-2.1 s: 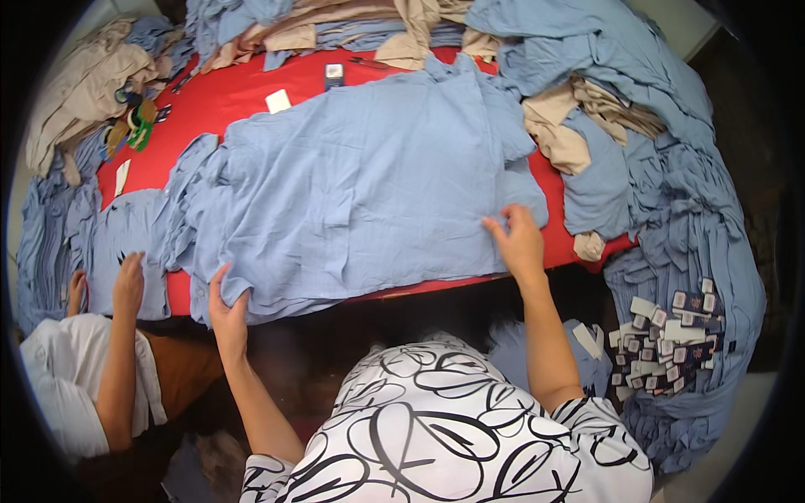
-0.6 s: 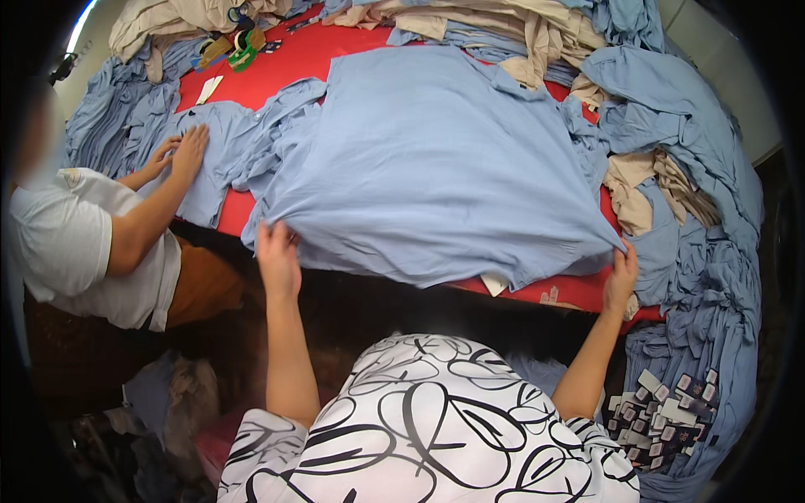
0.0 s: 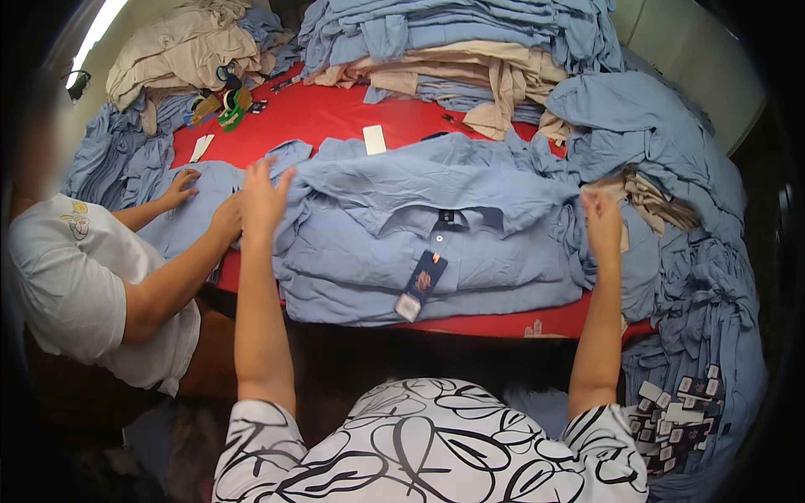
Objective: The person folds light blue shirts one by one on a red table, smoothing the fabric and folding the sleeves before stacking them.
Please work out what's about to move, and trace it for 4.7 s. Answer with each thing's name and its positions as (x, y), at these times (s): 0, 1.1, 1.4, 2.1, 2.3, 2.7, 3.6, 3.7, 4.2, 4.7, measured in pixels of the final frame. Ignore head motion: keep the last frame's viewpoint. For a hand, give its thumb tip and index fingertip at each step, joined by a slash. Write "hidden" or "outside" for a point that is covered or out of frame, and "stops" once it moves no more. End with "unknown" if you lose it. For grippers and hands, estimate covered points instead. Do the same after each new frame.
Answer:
light blue shirt with navy tag: (428, 226) (448, 239) (413, 247) outside hidden hidden hidden hidden hidden hidden
light blue buttoned shirt with white tag: hidden (393, 177) (393, 177) (393, 177) (393, 177) (393, 177) (388, 201) (390, 202) (383, 212) (388, 218)
left hand: (289, 169)/(272, 160) (216, 251)/(222, 252) (127, 372)/(115, 349) outside outside (371, 199)/(370, 186) (378, 203)/(374, 193) (376, 206)/(372, 195) (419, 269)/(415, 243) (420, 275)/(417, 252)
right hand: (587, 197)/(590, 200) (667, 205)/(668, 200) (564, 113)/(558, 95) outside (598, 3)/(598, 1) (480, 198)/(478, 187) (402, 200)/(402, 193) (402, 200)/(402, 193) (393, 198)/(395, 194) (394, 199)/(397, 196)

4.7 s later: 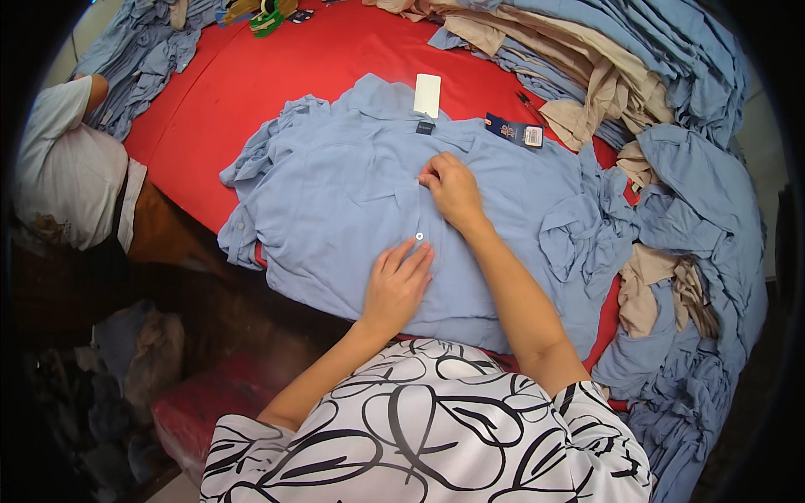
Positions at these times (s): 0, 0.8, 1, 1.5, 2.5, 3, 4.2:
light blue buttoned shirt with white tag: (409, 220) (407, 202) (406, 199) (403, 197) (394, 196) (358, 209) (319, 235)
left hand: (426, 278)/(431, 253) (404, 237)/(395, 192) (401, 233)/(396, 191) (396, 229)/(405, 192) (430, 266)/(420, 215) (291, 175)/(281, 164) (290, 178)/(306, 147)
right hand: (424, 176)/(430, 173) (430, 230)/(425, 211) (426, 232)/(425, 212) (419, 237)/(422, 217) (423, 179)/(428, 176) (332, 194)/(339, 152) (411, 180)/(407, 158)

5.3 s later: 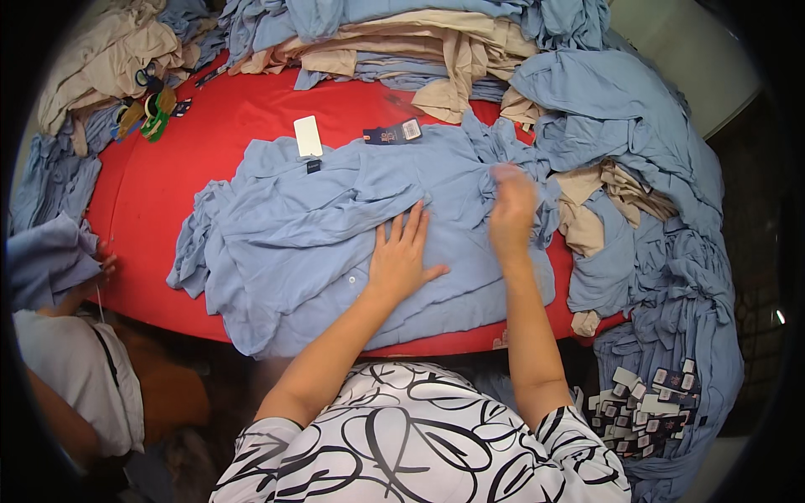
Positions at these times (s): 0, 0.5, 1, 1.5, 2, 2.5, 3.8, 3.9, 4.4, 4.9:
light blue buttoned shirt with white tag: (371, 233) (372, 232) (363, 224) (365, 225) (354, 235) (348, 233) (342, 226) (337, 224) (329, 236) (359, 239)
left hand: (441, 270)/(419, 214) (433, 271)/(403, 222) (435, 239)/(429, 204) (432, 232)/(407, 179) (440, 246)/(413, 196) (441, 247)/(413, 194) (443, 251)/(450, 215) (444, 249)/(450, 212) (445, 248)/(439, 204) (442, 247)/(429, 195)
right hand: (495, 196)/(497, 175) (459, 200)/(453, 180) (461, 173)/(455, 155) (447, 176)/(438, 163) (459, 210)/(465, 204) (458, 199)/(461, 205) (468, 192)/(471, 198) (467, 191)/(470, 197) (467, 199)/(467, 199) (460, 213)/(459, 209)

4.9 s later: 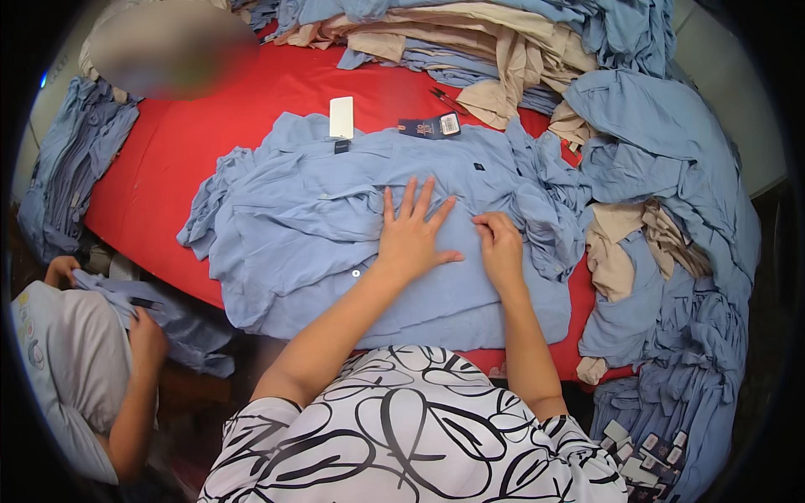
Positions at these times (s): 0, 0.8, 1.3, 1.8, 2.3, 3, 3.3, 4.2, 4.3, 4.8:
light blue buttoned shirt with white tag: (371, 233) (369, 230) (385, 225) (393, 240) (417, 257) (404, 255) (411, 256) stops
left hand: (457, 257)/(452, 200) (443, 249)/(430, 196) (389, 173)/(376, 165) (419, 224)/(426, 229) (418, 183)/(427, 202) (468, 244)/(455, 223) (462, 239)/(456, 227) (443, 213)/(445, 219) (440, 210)/(442, 217) (458, 220)/(458, 221)
right hand: (482, 225)/(482, 220) (484, 217)/(486, 217) (499, 212)/(492, 206) (409, 259)/(417, 251) (509, 223)/(507, 215) (497, 228)/(498, 219) (507, 217)/(509, 208) (503, 214)/(504, 206) (506, 213)/(506, 202) (479, 222)/(480, 217)

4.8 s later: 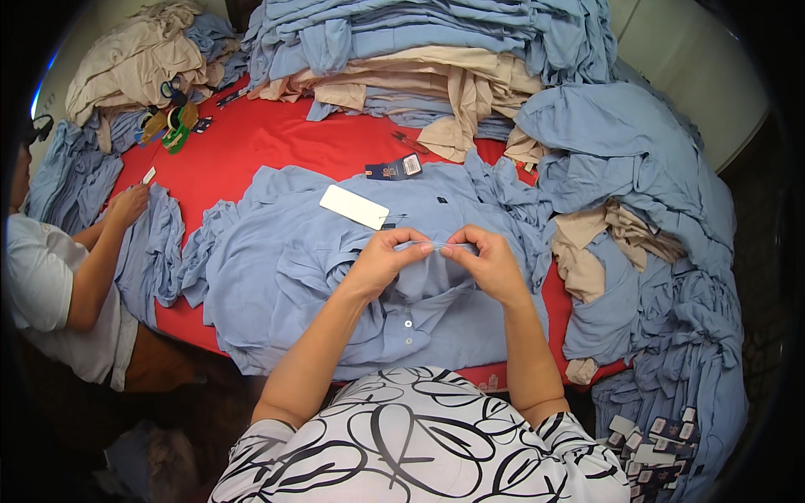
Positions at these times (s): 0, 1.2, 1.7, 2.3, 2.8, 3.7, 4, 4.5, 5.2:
light blue buttoned shirt with white tag: (390, 292) (389, 292) (389, 292) (390, 291) (390, 292) (386, 286) (383, 287) (391, 286) (423, 241)
left hand: (429, 250)/(430, 252) (432, 254)/(426, 254) (422, 249)/(419, 251) (411, 252)/(419, 253) (407, 264)/(406, 255) (384, 240)/(385, 229) (394, 247)/(391, 230) (411, 252)/(407, 249) (426, 248)/(432, 222)
right hand: (448, 250)/(450, 246) (442, 248)/(442, 251) (455, 254)/(450, 253) (458, 260)/(459, 250) (464, 247)/(477, 241) (467, 275)/(459, 272) (470, 270)/(463, 263) (458, 258)/(466, 265) (396, 301)/(406, 274)

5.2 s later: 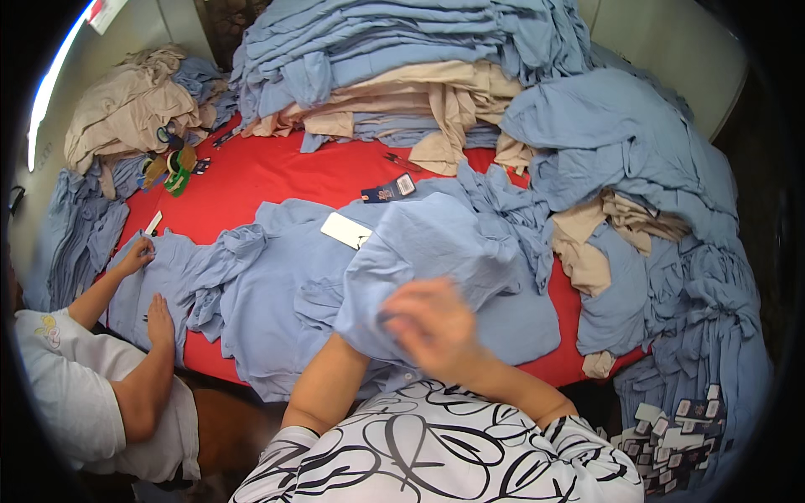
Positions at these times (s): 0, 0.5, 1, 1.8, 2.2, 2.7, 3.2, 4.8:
light blue buttoned shirt with white tag: (421, 258) (454, 258) (430, 280) (449, 279) (442, 277) (445, 277) (445, 281) (446, 274)
left hand: (427, 264)/(430, 238) (367, 204)/(400, 198) (457, 287)/(441, 236) (460, 305)/(455, 252) (452, 324)/(464, 287) (453, 321)/(462, 285) (447, 281)/(444, 246) (427, 254)/(431, 232)
right hand: (399, 318)/(405, 291) (572, 221)/(575, 208) (484, 243)/(472, 227) (483, 265)/(480, 259) (476, 272)/(478, 258) (473, 277)/(477, 257) (480, 302)/(472, 287) (484, 306)/(494, 302)

